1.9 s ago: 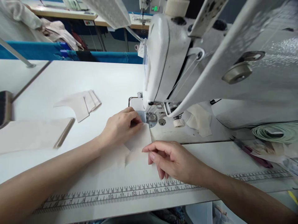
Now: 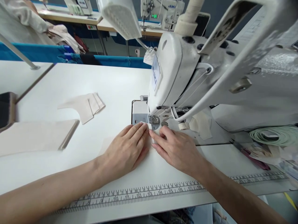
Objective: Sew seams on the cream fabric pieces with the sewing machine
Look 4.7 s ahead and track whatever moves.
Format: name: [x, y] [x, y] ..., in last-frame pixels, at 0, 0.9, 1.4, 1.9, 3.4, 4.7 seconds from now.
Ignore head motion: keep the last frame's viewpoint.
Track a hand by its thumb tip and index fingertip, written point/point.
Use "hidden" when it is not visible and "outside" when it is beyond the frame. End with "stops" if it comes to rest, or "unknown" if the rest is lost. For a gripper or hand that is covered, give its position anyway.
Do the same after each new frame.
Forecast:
layered cream fabric panel: [130, 143] [130, 139] [131, 139] [132, 139] [136, 134] [139, 135]
left hand: [149, 146]/[149, 132] [147, 142]/[150, 128] [148, 142]/[151, 129] [147, 141]/[150, 129] [148, 150]/[150, 138] [148, 146]/[149, 146]
right hand: [154, 143]/[150, 132] [154, 138]/[151, 127] [154, 138]/[151, 127] [154, 138]/[151, 127] [164, 140]/[160, 143] [163, 152]/[158, 150]

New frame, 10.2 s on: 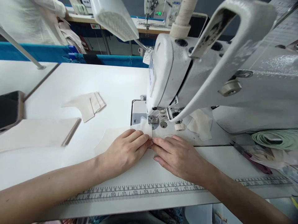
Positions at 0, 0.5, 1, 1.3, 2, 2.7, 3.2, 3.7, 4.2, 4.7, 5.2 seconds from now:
layered cream fabric panel: [133, 131] [133, 128] [132, 123] [132, 123] [134, 122] [133, 123] [132, 125] [132, 121] [132, 115] [131, 113] [135, 107]
left hand: [148, 145]/[150, 143] [148, 143]/[151, 139] [147, 135]/[149, 132] [149, 136]/[150, 134] [147, 136]/[149, 136] [148, 137]/[149, 136] [147, 145]/[150, 139] [147, 141]/[150, 132] [145, 133]/[149, 126] [145, 132]/[148, 123] [142, 125]/[145, 116]
right hand: [156, 155]/[152, 148] [155, 153]/[152, 145] [154, 144]/[151, 136] [155, 144]/[152, 137] [158, 147]/[154, 140] [159, 144]/[154, 137] [158, 144]/[153, 139] [157, 139]/[152, 131] [159, 132]/[158, 126] [164, 121]/[168, 126] [167, 131]/[164, 129]

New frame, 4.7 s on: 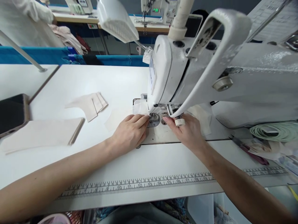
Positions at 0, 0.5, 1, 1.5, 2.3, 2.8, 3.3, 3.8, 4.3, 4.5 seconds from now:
layered cream fabric panel: [133, 111] [136, 105] [133, 110] stops
small curved cream fabric piece: [86, 105] [86, 105] [86, 108] [79, 120] [146, 141] [144, 134] stops
long cream fabric panel: [47, 133] [47, 133] [47, 133] [47, 133] [47, 133] [47, 133] [58, 133] [70, 138] [99, 158] [101, 159]
left hand: [147, 128]/[150, 120] [144, 122]/[146, 113] [89, 114]/[87, 118] [84, 112]/[83, 116] [144, 162]/[148, 143] [132, 143]/[134, 127] [52, 142]/[55, 141] [55, 139]/[58, 141] [118, 199]/[119, 165] [118, 208]/[119, 171]
right hand: [165, 118]/[169, 122] [167, 126]/[165, 125] [166, 131]/[161, 129] [166, 131]/[161, 129] [154, 146]/[148, 135] [156, 139]/[150, 130] [158, 144]/[150, 136] [155, 147]/[147, 139] [159, 147]/[150, 140] [157, 154]/[146, 147]

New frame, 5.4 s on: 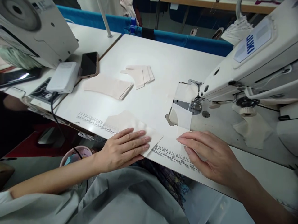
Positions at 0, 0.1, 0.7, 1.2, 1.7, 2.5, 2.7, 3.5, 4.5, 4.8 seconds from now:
long cream fabric panel: [132, 128] [132, 127] [135, 128] [136, 130] [140, 135] [174, 112] stops
left hand: [141, 155]/[151, 147] [143, 156]/[153, 145] [142, 158]/[153, 150] [138, 154]/[149, 145] [144, 150]/[151, 153] [186, 106]/[186, 110] [185, 107]/[185, 110] [186, 107]/[185, 111] stops
right hand: [187, 147]/[177, 142] [186, 148]/[176, 143] [176, 145]/[164, 138] [186, 143]/[173, 138] [172, 174]/[160, 168] [192, 133]/[181, 129] [192, 133]/[182, 130] [193, 134]/[183, 133] [202, 127]/[191, 126] [198, 125]/[193, 115]

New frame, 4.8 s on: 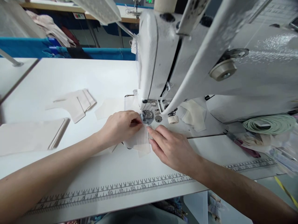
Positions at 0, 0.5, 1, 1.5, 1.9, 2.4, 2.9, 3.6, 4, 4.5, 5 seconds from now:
sheer cream mesh piece: [194, 114] [194, 114] [194, 114] [194, 114] [194, 114] [194, 114] [194, 114] [200, 112] [207, 115] [206, 174] [135, 154]
left hand: [139, 123]/[141, 125] [137, 124]/[138, 126] [118, 124]/[122, 121] [122, 151]/[127, 145] [130, 158]/[135, 153] [121, 142]/[122, 136] [119, 149]/[131, 137] [196, 117]/[196, 107] [196, 120]/[196, 109] [215, 160]/[199, 167] [135, 143]/[133, 144]
right hand: [151, 140]/[146, 128] [147, 139]/[143, 128] [149, 136]/[142, 127] [153, 135]/[142, 127] [151, 135]/[142, 126] [152, 135]/[142, 127] [161, 132]/[152, 124] [208, 112]/[205, 107] [234, 116]/[220, 113] [229, 176]/[219, 169] [147, 173]/[139, 172]

